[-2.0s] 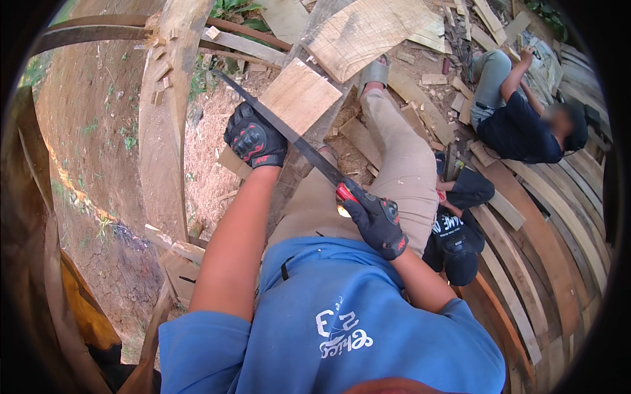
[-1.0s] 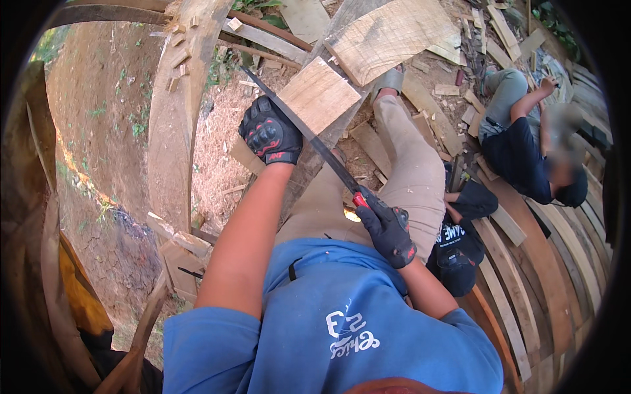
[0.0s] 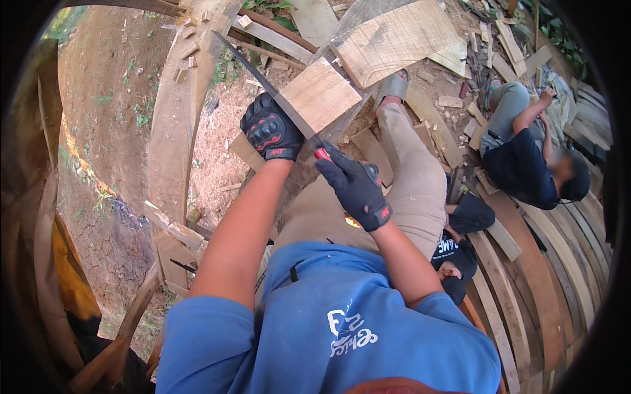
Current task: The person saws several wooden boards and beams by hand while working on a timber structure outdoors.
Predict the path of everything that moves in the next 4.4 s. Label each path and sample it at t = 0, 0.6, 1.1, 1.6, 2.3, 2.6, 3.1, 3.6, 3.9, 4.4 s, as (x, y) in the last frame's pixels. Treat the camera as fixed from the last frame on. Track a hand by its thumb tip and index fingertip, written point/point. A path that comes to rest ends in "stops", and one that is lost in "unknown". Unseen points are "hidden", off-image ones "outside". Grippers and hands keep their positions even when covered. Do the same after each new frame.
hand saw with red handle: (290, 111) (323, 147) (327, 155) (326, 177) (309, 162) (298, 94) (294, 113) (294, 110) (342, 165) (415, 168)
left hand: (290, 106)/(278, 102) (283, 98)/(278, 99) (277, 89)/(278, 96) (278, 88)/(282, 95) (282, 92)/(283, 98) (281, 91)/(280, 99) (282, 97)/(284, 101) (276, 95)/(277, 101) (275, 91)/(276, 99) (277, 89)/(277, 98)
right hand: (325, 171)/(326, 154) (348, 202)/(352, 180) (369, 226)/(383, 181) (368, 242)/(373, 204) (365, 236)/(364, 192) (354, 165)/(358, 127) (331, 163)/(329, 134) (334, 158)/(327, 131) (380, 220)/(375, 191) (453, 275)/(471, 235)

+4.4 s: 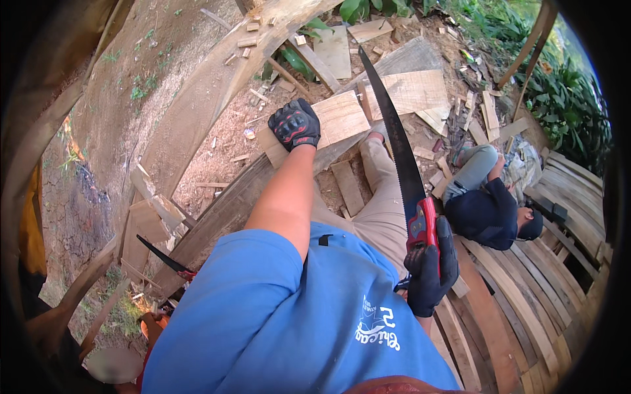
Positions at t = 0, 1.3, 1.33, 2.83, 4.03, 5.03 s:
hand saw with red handle: (408, 172) (307, 180) (305, 183) (300, 187) (272, 171) (228, 93)
short rectangular wooden block: (317, 125) (193, 185) (194, 187) (222, 172) (245, 180) (182, 113)
left hand: (303, 101)/(298, 109) (212, 193)/(198, 205) (212, 194)/(199, 206) (242, 189)/(216, 182) (259, 194)/(222, 188) (200, 127)/(160, 121)
right hand: (430, 247)/(441, 221) (347, 217)/(347, 187) (344, 219)/(343, 189) (336, 209)/(332, 182) (311, 180)/(298, 152) (281, 114)/(271, 81)

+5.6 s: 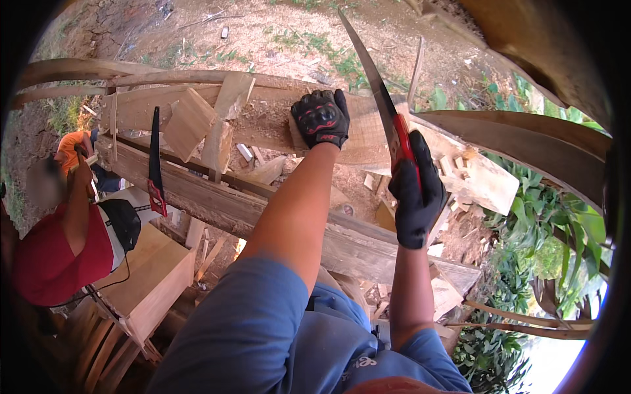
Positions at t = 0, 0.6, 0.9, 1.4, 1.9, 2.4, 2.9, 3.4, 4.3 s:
hand saw with red handle: (387, 110) (365, 103) (363, 109) (369, 138) (395, 188) (408, 125) (364, 96) (366, 112) (375, 169)
right hand: (407, 163)/(415, 137) (380, 141)/(385, 121) (373, 150)/(378, 130) (377, 185)/(380, 164) (414, 244)/(418, 225) (418, 169)/(426, 149) (383, 134)/(388, 113) (376, 154)/(380, 132) (380, 224)/(386, 205)

